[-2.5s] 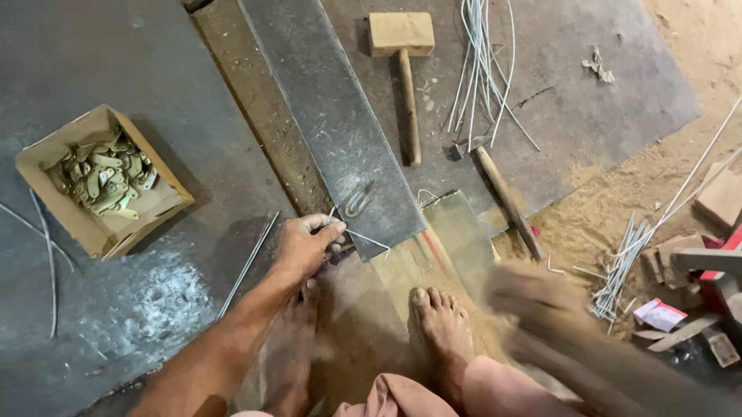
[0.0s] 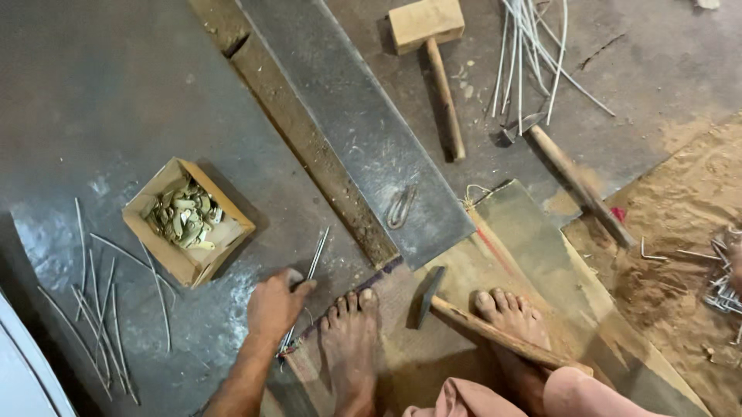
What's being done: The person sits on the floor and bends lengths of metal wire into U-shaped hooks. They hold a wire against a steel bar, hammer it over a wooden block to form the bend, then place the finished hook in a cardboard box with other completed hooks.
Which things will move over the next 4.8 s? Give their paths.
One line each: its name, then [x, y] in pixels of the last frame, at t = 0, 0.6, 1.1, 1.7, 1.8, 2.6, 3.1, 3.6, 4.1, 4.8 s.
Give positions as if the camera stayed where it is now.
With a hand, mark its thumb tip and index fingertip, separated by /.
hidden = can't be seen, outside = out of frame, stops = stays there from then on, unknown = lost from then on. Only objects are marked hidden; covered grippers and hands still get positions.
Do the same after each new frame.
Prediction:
metal hammer with wooden handle: [487, 331] [486, 329] [540, 293] [470, 236] [469, 231] [508, 216] [484, 246] [465, 222] [501, 247] [491, 325]
metal wire: [307, 278] [276, 243] [347, 187] [344, 189] [344, 188] [348, 187] [340, 183] [343, 183] [371, 231] [395, 253]
left hand: [307, 285]/[296, 282] [281, 237]/[277, 218] [349, 179]/[347, 179] [353, 181]/[351, 180] [355, 180]/[351, 179] [356, 179]/[353, 180] [355, 178]/[351, 180] [358, 180]/[352, 183] [374, 222]/[373, 219] [404, 251]/[402, 245]

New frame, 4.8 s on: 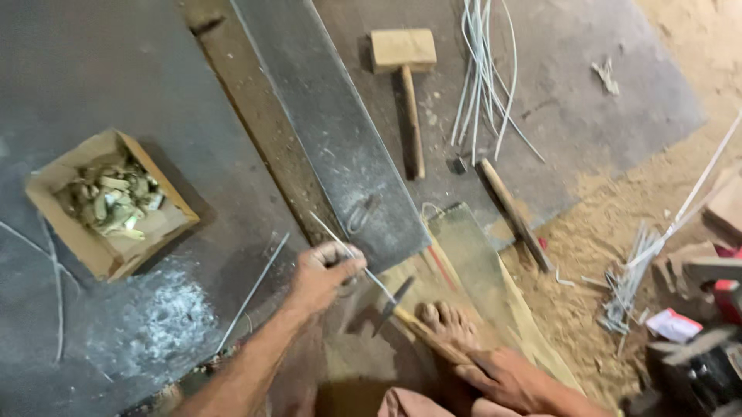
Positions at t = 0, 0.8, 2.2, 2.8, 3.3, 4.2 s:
metal hammer with wooden handle: [431, 338] [418, 320] [420, 342] [415, 255] [420, 244] [466, 259]
metal wire: [355, 259] [384, 277] [332, 205] stops
left hand: [359, 260]/[357, 254] [356, 247]/[359, 257] [324, 194]/[320, 196] [330, 190]/[325, 192] stops
right hand: [462, 369]/[463, 358] [441, 347]/[428, 338] [466, 357]/[470, 340] [445, 296]/[460, 288] [449, 289]/[466, 284] [459, 292]/[467, 286]

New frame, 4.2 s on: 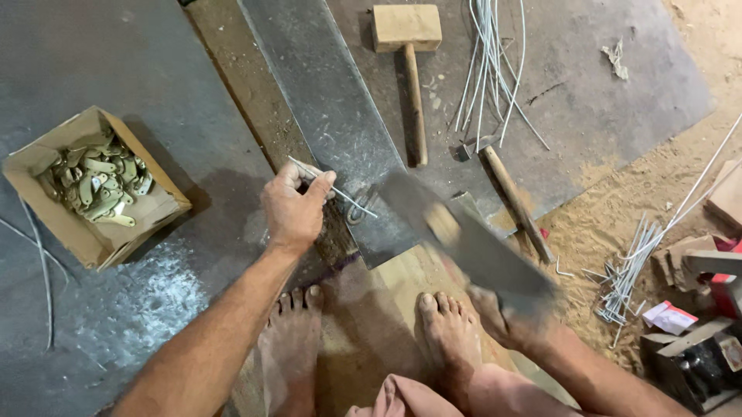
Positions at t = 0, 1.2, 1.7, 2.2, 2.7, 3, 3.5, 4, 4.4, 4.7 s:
metal hammer with wooden handle: [470, 249] [447, 234] [444, 253] [432, 237] [414, 238] [457, 239] [449, 255] [614, 256] [448, 247] [443, 250]
metal wire: [333, 188] [309, 188] [238, 226] [333, 190] [331, 189] [276, 202] [240, 239] [282, 212] [336, 191] [339, 190]
left hand: [330, 175]/[323, 181] [304, 171]/[297, 180] [232, 209]/[228, 205] [331, 180]/[327, 180] [334, 184]/[329, 185] [270, 191]/[268, 190] [228, 258]/[239, 247] [273, 194]/[269, 176] [319, 172]/[321, 173] [324, 174]/[324, 177]
right hand: [461, 283]/[470, 276] [464, 278]/[481, 277] [458, 292]/[473, 288] [456, 277]/[473, 275] [451, 279]/[468, 273] [469, 281]/[483, 279] [462, 293]/[477, 289] [502, 261]/[502, 249] [462, 284]/[471, 280] [467, 286]/[480, 287]

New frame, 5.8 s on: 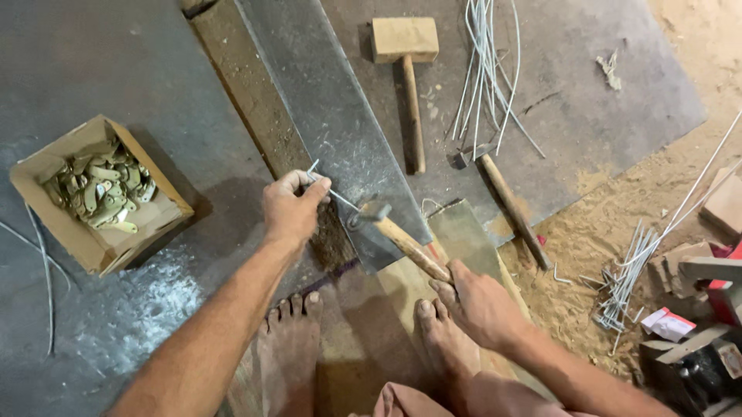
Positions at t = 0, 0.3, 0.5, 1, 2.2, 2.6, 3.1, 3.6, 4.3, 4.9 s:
metal hammer with wooden handle: [409, 247] [440, 276] [425, 239] [424, 247] [444, 270] [430, 275] [678, 358] [438, 328] [422, 300] hidden
metal wire: [336, 195] [339, 196] [340, 196] [342, 195] [345, 227] [356, 245] [356, 246] [381, 254] [413, 294] [389, 293]
left hand: [327, 182]/[324, 187] [327, 181]/[322, 185] [329, 181]/[323, 186] [335, 179]/[324, 183] [330, 215]/[334, 214] [339, 236]/[338, 234] [344, 234]/[344, 233] [364, 239]/[367, 240] [399, 265]/[380, 276] [377, 283]/[392, 292]
right hand: [445, 289]/[458, 277] [447, 288]/[455, 276] [447, 284]/[462, 280] [443, 284]/[459, 274] [456, 298]/[470, 290] [457, 306]/[474, 300] [499, 307]/[496, 298] [472, 343]/[470, 308] [440, 321]/[439, 316] [430, 315]/[418, 287]

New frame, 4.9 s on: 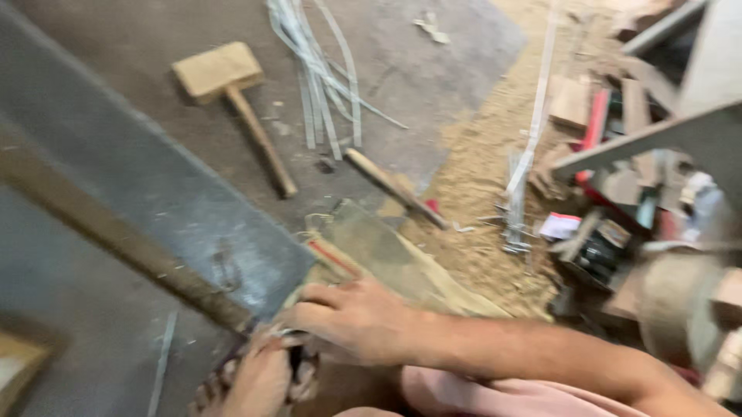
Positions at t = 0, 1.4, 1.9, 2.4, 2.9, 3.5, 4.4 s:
metal hammer with wooden handle: hidden [360, 346] [415, 167] [359, 266] [321, 265] [308, 271] [306, 253]
metal wire: [162, 361] [130, 366] [216, 239] [157, 254] [175, 251] [160, 249] [161, 247]
left hand: [285, 322]/[304, 322] [138, 347]/[133, 346] [227, 266]/[210, 254] [152, 248]/[152, 245] [177, 243]/[173, 242] [178, 241]/[174, 242] [175, 241]/[167, 246]
right hand: [312, 345]/[284, 326] [411, 359]/[403, 337] [311, 238]/[309, 214] [384, 294]/[400, 284] [350, 290]/[366, 281] [341, 295]/[354, 279] [343, 288]/[356, 272]

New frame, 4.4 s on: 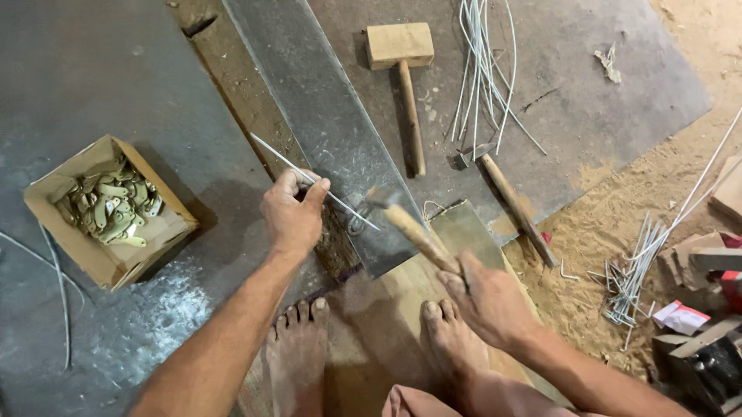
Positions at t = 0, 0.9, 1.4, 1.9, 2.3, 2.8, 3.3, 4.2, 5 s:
metal hammer with wooden handle: [420, 237] [439, 245] [453, 249] [449, 253] [414, 249] [452, 243] [440, 275] [442, 258] [414, 261]
metal wire: [314, 182] [317, 186] [262, 200] [289, 195] [315, 183] [273, 201] [258, 259] [309, 194] [313, 185]
left hand: [325, 181]/[317, 183] [328, 183]/[320, 185] [268, 196]/[263, 199] [297, 198]/[293, 195] [329, 186]/[323, 185] [285, 201]/[282, 202] [241, 278]/[258, 257] [311, 187]/[311, 184] [323, 184]/[320, 183]
right hand: [448, 284]/[463, 275] [447, 280]/[462, 272] [470, 287]/[481, 284] [469, 293]/[480, 294] [444, 294]/[457, 287] [463, 289]/[475, 286] [461, 308]/[475, 303] [461, 300]/[476, 297] [440, 299]/[447, 282]

